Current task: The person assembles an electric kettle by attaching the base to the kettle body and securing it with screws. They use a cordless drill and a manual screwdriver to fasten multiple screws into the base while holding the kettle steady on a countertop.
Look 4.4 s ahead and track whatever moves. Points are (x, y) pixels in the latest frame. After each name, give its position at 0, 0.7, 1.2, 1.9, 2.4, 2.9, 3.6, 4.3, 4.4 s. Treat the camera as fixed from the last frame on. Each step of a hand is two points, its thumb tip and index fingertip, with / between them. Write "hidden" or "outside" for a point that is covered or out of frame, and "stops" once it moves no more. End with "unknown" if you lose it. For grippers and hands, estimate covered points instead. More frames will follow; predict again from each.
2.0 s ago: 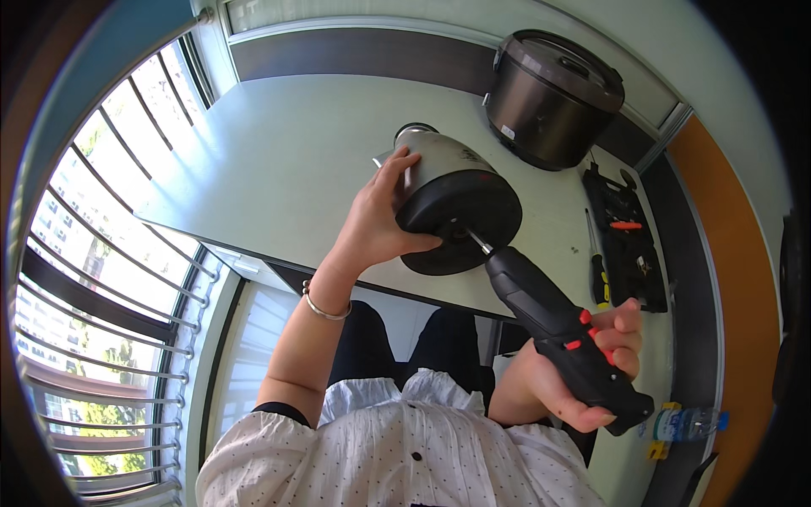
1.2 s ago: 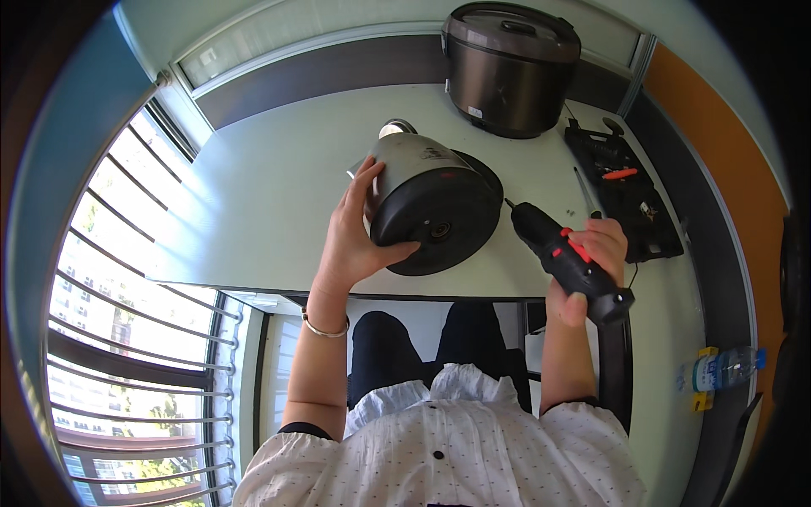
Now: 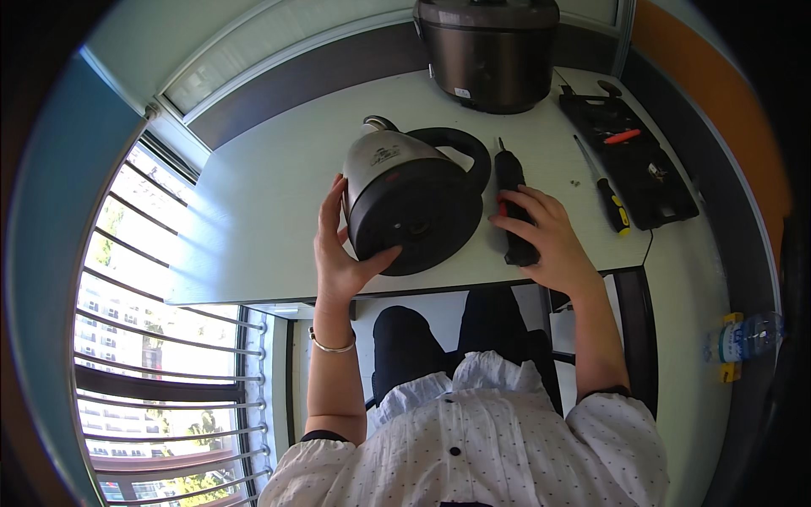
round black kettle base: (416, 219) (418, 219) (417, 221) (425, 218) (423, 215) (421, 205) (425, 204) (432, 206) (432, 206)
black and red cordless drill: (513, 205) (506, 182) stops
left hand: (396, 249)/(345, 179) (396, 248)/(353, 178) (401, 236)/(354, 176) (409, 233)/(367, 174) (394, 231)/(351, 185) (385, 222)/(352, 197) (397, 223)/(355, 198) (407, 229)/(362, 194) (408, 231)/(363, 195)
right hand: (520, 260)/(498, 222) (474, 237)/(488, 174) (469, 210)/(472, 166) (467, 196)/(474, 167) (463, 192)/(474, 169) (462, 203)/(481, 170) (503, 232)/(500, 177) (489, 206)/(492, 160) (489, 208)/(492, 160)

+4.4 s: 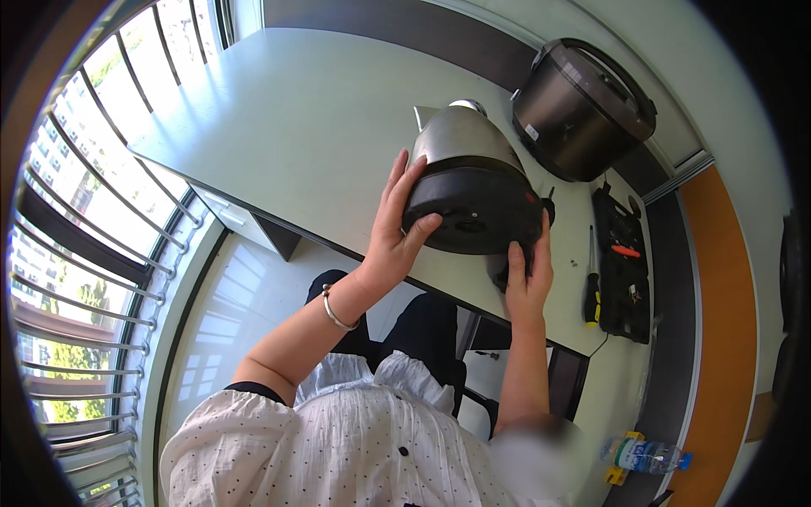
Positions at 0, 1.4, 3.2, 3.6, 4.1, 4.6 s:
stainless steel kettle body: (465, 143) (475, 157) stops
round black kettle base: (471, 212) (479, 288) (489, 257) (483, 257) (478, 262) (475, 264)
small metal screw: hidden hidden (491, 251) (488, 253) (484, 259) (553, 264)
left hand: (441, 220)/(422, 160) (445, 311)/(457, 299) (452, 289)/(441, 244) (446, 299)/(455, 240) (449, 299)/(453, 243) (450, 293)/(443, 251)
right hand: (513, 243)/(539, 208) (526, 289)/(543, 251) (480, 275)/(502, 258) (478, 273)/(500, 257) (484, 272)/(495, 263) (553, 270)/(554, 269)

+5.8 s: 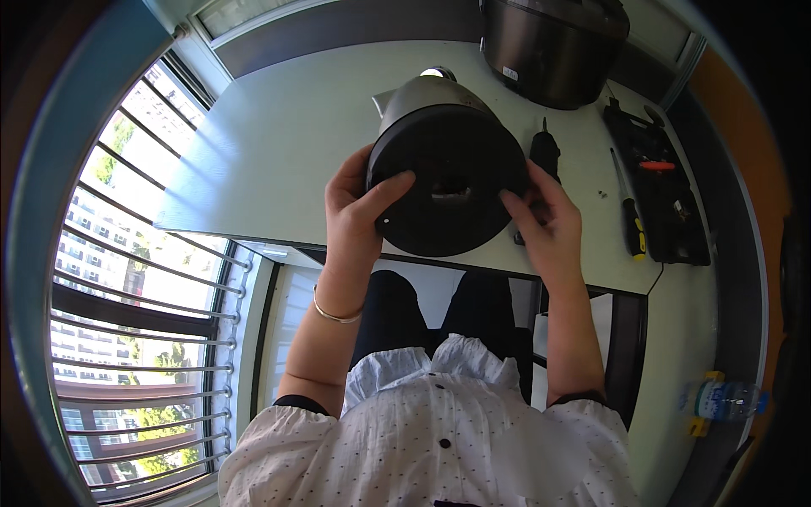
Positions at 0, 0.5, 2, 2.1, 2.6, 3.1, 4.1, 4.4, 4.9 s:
stainless steel kettle body: (433, 98) (433, 98) (477, 109) (475, 108) (461, 115) (467, 113) (477, 107) stops
round black kettle base: (449, 183) (455, 190) (425, 170) (422, 171) (402, 176) (407, 170) (428, 168) (431, 170) (437, 173)
black and red cordless drill: (544, 162) (544, 162) (544, 162) (544, 162) (558, 168) (552, 180) stops
left hand: (412, 183)/(401, 148) (419, 212)/(386, 162) (355, 163)/(353, 139) (349, 166)/(350, 142) (338, 167)/(344, 143) (342, 157)/(345, 133) (365, 155)/(363, 133) (380, 162)/(361, 132) (383, 161)/(368, 132)
right hand: (504, 199)/(519, 159) (514, 211)/(529, 175) (492, 217)/(507, 171) (499, 224)/(512, 180) (538, 214)/(542, 184) (492, 210)/(504, 183) (494, 198)/(495, 181) (499, 202)/(498, 186) (493, 213)/(521, 176)

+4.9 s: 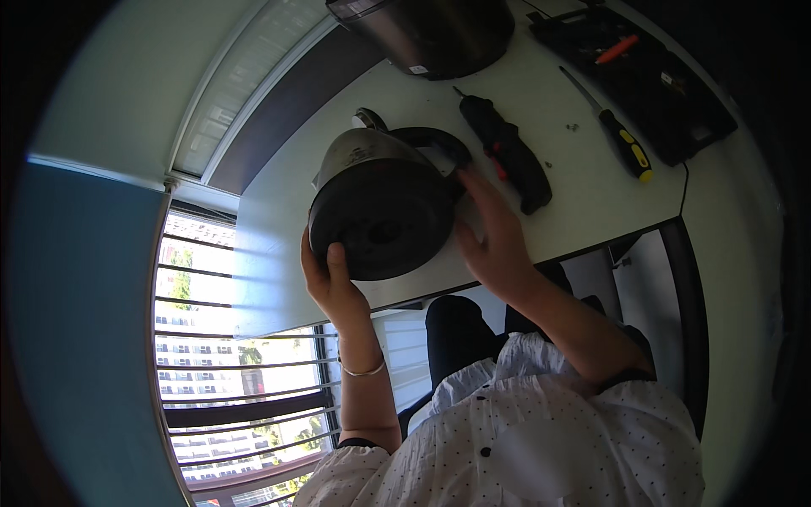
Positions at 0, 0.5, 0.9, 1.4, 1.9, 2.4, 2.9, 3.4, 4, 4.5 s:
stainless steel kettle body: (371, 151) (373, 156) (375, 162) (367, 160) (362, 160) (351, 156) hidden hidden hidden hidden
round black kettle base: (383, 222) (387, 223) (375, 228) (381, 228) (386, 223) (383, 219) (373, 215) (362, 210) (367, 205) (369, 201)
left hand: (332, 241)/(315, 221) (335, 250)/(320, 230) (321, 251)/(316, 233) (333, 251)/(320, 236) (347, 247)/(323, 233) (335, 237)/(324, 226) (318, 236)/(313, 218) (292, 227)/(307, 200) (292, 228)/(309, 201) (290, 221)/(308, 197)
right hand: (462, 222)/(465, 172) (442, 234)/(449, 173) (425, 255)/(435, 178) (424, 243)/(440, 186) (425, 230)/(426, 150) (419, 226)/(411, 150) (411, 216)/(415, 153) (390, 194)/(406, 154) (405, 177)/(418, 152) (409, 173)/(424, 139)

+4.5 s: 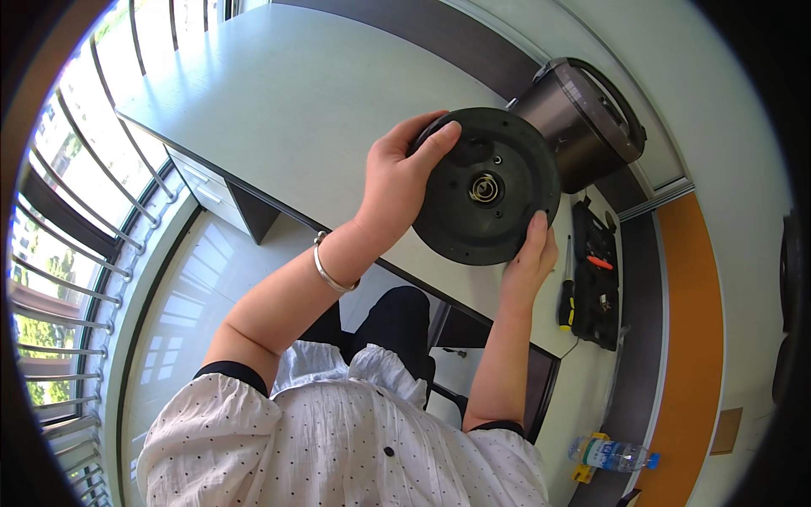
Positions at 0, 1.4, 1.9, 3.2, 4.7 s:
left hand: (455, 127)/(449, 120) (459, 128)/(446, 121) (458, 136)/(446, 121) (465, 130)/(447, 118) (476, 138)/(461, 123)
right hand: (528, 215)/(528, 199) (463, 268)/(536, 185) (485, 246)/(544, 197) (514, 219)/(533, 191) (526, 234)/(542, 202)

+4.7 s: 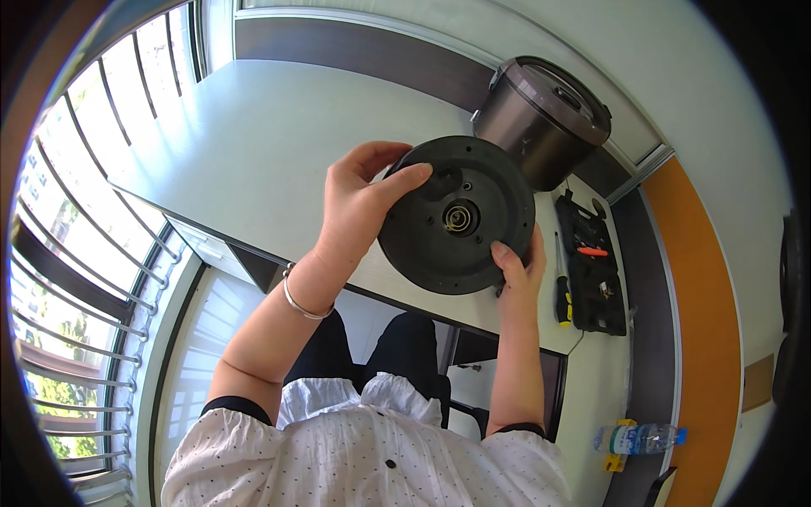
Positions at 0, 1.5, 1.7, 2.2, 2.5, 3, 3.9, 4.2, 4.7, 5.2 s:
stainless steel kettle body: hidden hidden hidden (447, 180) (451, 209) (450, 198) hidden hidden hidden hidden
round black kettle base: (456, 215) (450, 223) (452, 225) (481, 250) (508, 273) (503, 266) (473, 227) (470, 226) (480, 226) (481, 228)
left hand: (424, 166)/(412, 154) (411, 175)/(423, 152) (414, 179)/(425, 153) (451, 231)/(442, 186) (476, 281)/(460, 219) (462, 268)/(458, 198) (433, 184)/(484, 148) (449, 173)/(478, 145) (448, 170)/(482, 151) (461, 181)/(494, 150)
right hand: (496, 244)/(511, 208) (482, 252)/(503, 214) (486, 255)/(507, 216) (520, 271)/(530, 220) (542, 291)/(539, 235) (538, 283)/(533, 224) (511, 249)/(513, 216) (507, 248)/(510, 216) (515, 267)/(545, 209) (460, 321)/(536, 219)

